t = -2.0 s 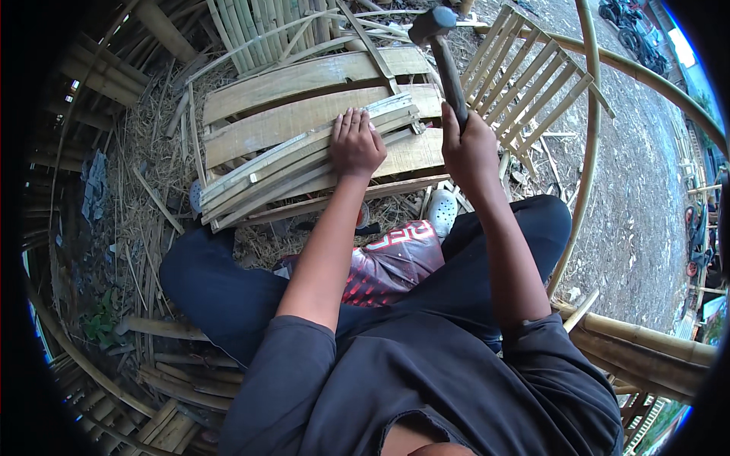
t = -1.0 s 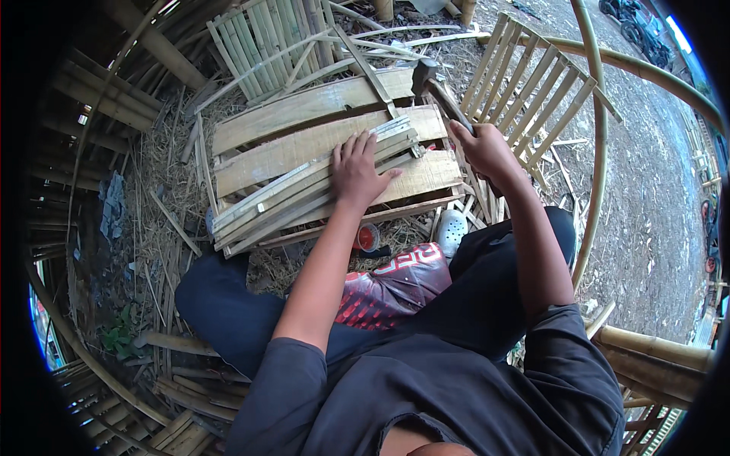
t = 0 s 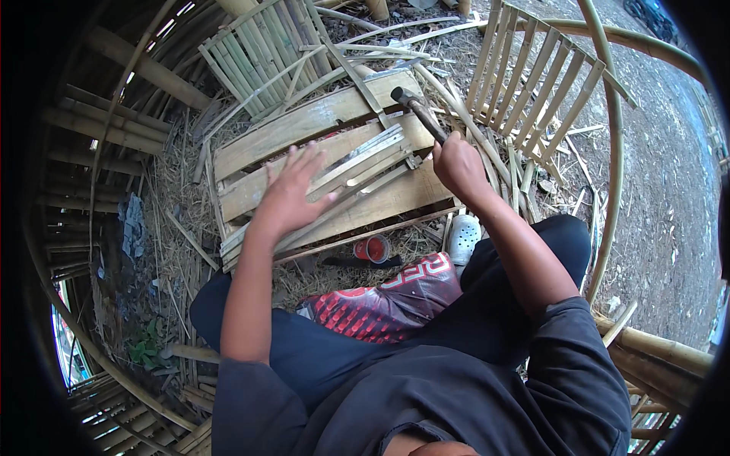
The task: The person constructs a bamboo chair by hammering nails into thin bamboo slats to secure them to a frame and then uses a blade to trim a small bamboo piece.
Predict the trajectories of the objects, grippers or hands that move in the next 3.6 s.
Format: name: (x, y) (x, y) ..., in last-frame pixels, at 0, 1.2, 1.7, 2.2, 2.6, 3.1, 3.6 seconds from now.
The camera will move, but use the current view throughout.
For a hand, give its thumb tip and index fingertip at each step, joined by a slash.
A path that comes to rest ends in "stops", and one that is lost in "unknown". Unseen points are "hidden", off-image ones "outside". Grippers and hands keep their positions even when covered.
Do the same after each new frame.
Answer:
hammer with dark handle: (423, 116) (431, 128) (454, 144) stops
bamboo chair frame with slatted panel: (319, 192) (305, 204) (289, 206) (273, 198) (288, 189) (338, 154) (366, 168)
left hand: (330, 195)/(320, 148) (207, 242)/(213, 233) (184, 238)/(192, 225) (166, 240)/(179, 225) (187, 230)/(198, 225) (245, 219)/(245, 204) (239, 162)/(232, 148)
right hand: (440, 144)/(453, 150) (403, 145)/(427, 178) (380, 154)/(374, 161) (372, 130)/(373, 131) (384, 124)/(385, 122) (388, 136)/(395, 124) (387, 199)/(396, 176)

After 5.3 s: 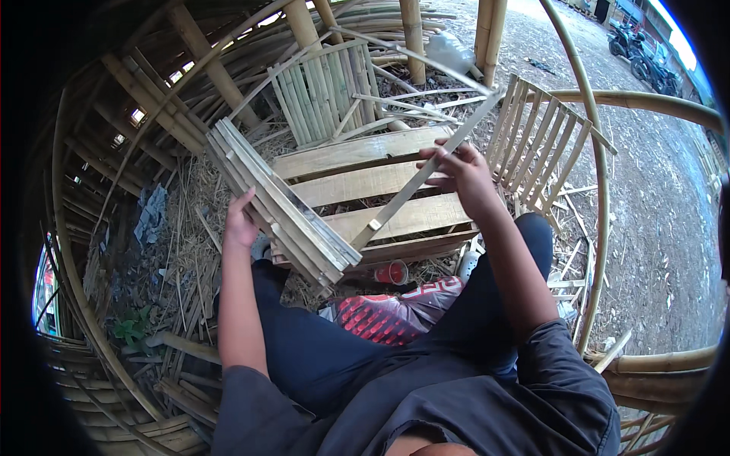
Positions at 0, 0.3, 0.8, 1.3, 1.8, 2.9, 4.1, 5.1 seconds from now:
bamboo chair frame with slatted panel: (279, 211) (279, 208) (292, 215) (293, 217) (288, 212) (296, 200) (309, 193) (290, 205)
left hand: (251, 190)/(256, 180) (265, 199)/(265, 186) (284, 206)/(281, 199) (284, 206)/(282, 202) (327, 205)/(311, 176) (445, 227)/(443, 192) (443, 205)/(436, 195) (440, 221)/(445, 189)
right hand: (442, 148)/(434, 140) (402, 214)/(403, 210) (406, 237)/(410, 248) (410, 238)/(413, 248) (404, 232)/(408, 243) (469, 212)/(465, 212) (451, 203)/(447, 194) (459, 216)/(457, 210)

